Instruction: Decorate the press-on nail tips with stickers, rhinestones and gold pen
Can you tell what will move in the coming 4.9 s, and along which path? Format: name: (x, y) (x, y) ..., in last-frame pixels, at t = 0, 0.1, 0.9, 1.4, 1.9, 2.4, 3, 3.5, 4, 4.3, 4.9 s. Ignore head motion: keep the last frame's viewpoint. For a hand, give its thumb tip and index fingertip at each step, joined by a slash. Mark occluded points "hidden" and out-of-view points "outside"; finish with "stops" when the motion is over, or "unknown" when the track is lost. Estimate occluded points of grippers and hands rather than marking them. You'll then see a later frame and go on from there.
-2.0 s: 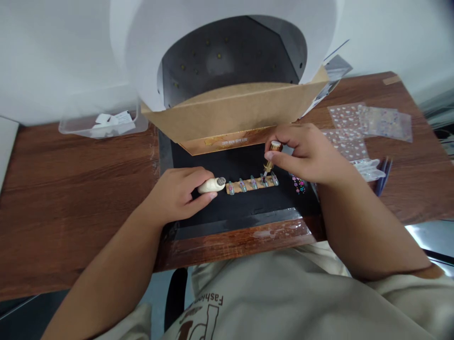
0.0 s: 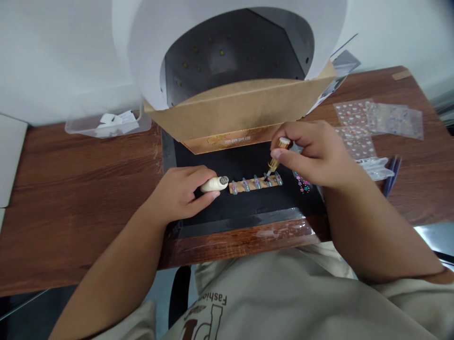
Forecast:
gold-handled gel brush: (278, 156) (273, 160) (276, 157) (274, 155) (275, 157) (272, 171) (238, 183) (246, 174) (281, 155) (277, 160) (279, 152)
right hand: (270, 153)/(276, 157) (267, 156)/(274, 160) (270, 155)/(274, 157) (270, 155)/(272, 157) (271, 158)/(272, 159) (272, 182)/(269, 172) (236, 193)/(233, 181) (240, 186)/(240, 176) (273, 155)/(278, 159) (268, 157)/(279, 161) (274, 149)/(283, 154)

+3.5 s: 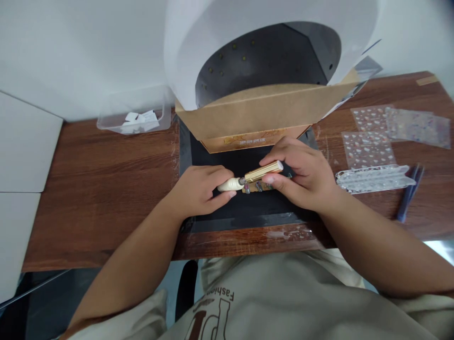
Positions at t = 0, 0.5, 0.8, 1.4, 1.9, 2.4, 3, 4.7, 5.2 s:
gold-handled gel brush: (263, 172) (299, 155) (293, 161) (296, 153) (293, 152) (292, 157) (291, 162) (305, 154) (274, 170)
right hand: (258, 183)/(257, 173) (291, 155)/(296, 159) (284, 158)/(295, 162) (291, 150)/(299, 155) (288, 150)/(295, 152) (287, 155)/(299, 159) (286, 159)/(296, 164) (302, 155)/(289, 150) (272, 176)/(266, 172)

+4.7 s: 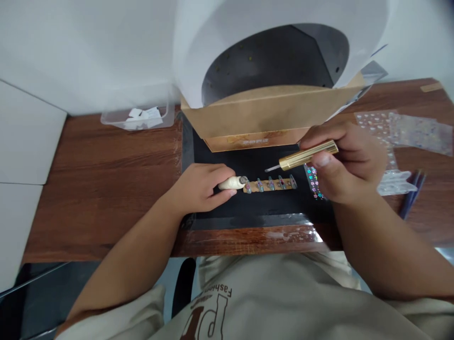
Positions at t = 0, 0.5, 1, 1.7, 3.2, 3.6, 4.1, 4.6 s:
gold-handled gel brush: (307, 155) (276, 170) (267, 170) (311, 151) (304, 159) (302, 162) (301, 161) (300, 158)
right hand: (304, 156)/(292, 151) (274, 176)/(268, 172) (264, 177)/(262, 171) (302, 147)/(311, 154) (298, 153)/(308, 159) (292, 158)/(303, 163) (293, 155)/(301, 161) (292, 153)/(303, 158)

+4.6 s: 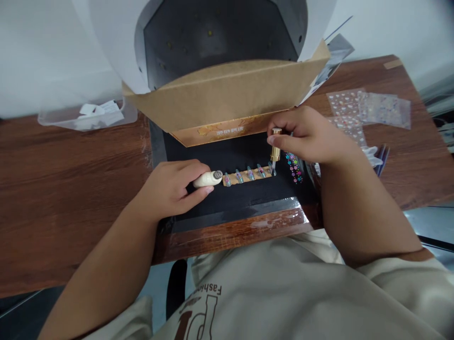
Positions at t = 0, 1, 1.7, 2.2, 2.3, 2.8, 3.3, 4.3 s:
gold-handled gel brush: (276, 145) (281, 142) (278, 142) (277, 141) (283, 133) (284, 139) (282, 134) (244, 164)
right hand: (268, 141)/(279, 145) (272, 137)/(281, 142) (269, 139)/(281, 142) (272, 138)/(279, 141) (277, 131)/(281, 135) (279, 138)/(280, 142) (280, 133)/(282, 137) (246, 170)/(241, 164)

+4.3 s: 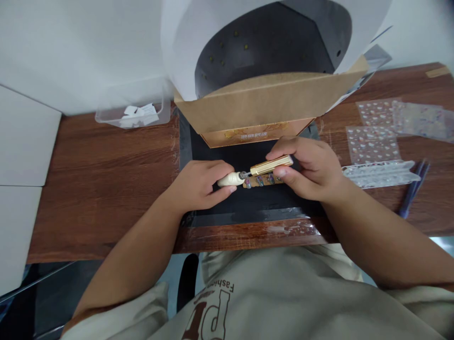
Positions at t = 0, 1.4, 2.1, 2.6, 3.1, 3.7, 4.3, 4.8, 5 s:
gold-handled gel brush: (271, 165) (308, 142) (308, 150) (306, 150) (304, 145) (317, 139) (300, 148) (297, 150) (307, 144)
right hand: (273, 172)/(268, 165) (301, 136)/(312, 142) (300, 144)/(310, 150) (301, 146)/(306, 152) (301, 143)/(305, 148) (308, 135)/(314, 143) (294, 146)/(299, 150) (293, 146)/(298, 151) (298, 140)/(304, 147)

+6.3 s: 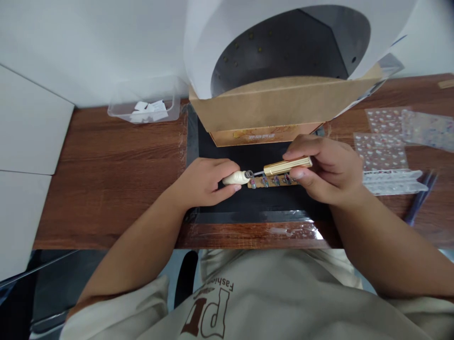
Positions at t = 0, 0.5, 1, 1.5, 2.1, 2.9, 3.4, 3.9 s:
gold-handled gel brush: (287, 166) (292, 165) (284, 168) (268, 172) (295, 157) (288, 155) (284, 166) (287, 164)
right hand: (286, 176)/(283, 171) (293, 174)/(288, 165) (284, 177)/(282, 171) (264, 179)/(264, 172) (294, 156)/(289, 157) (280, 154)/(287, 158) (274, 170)/(284, 167) (276, 170)/(285, 168)

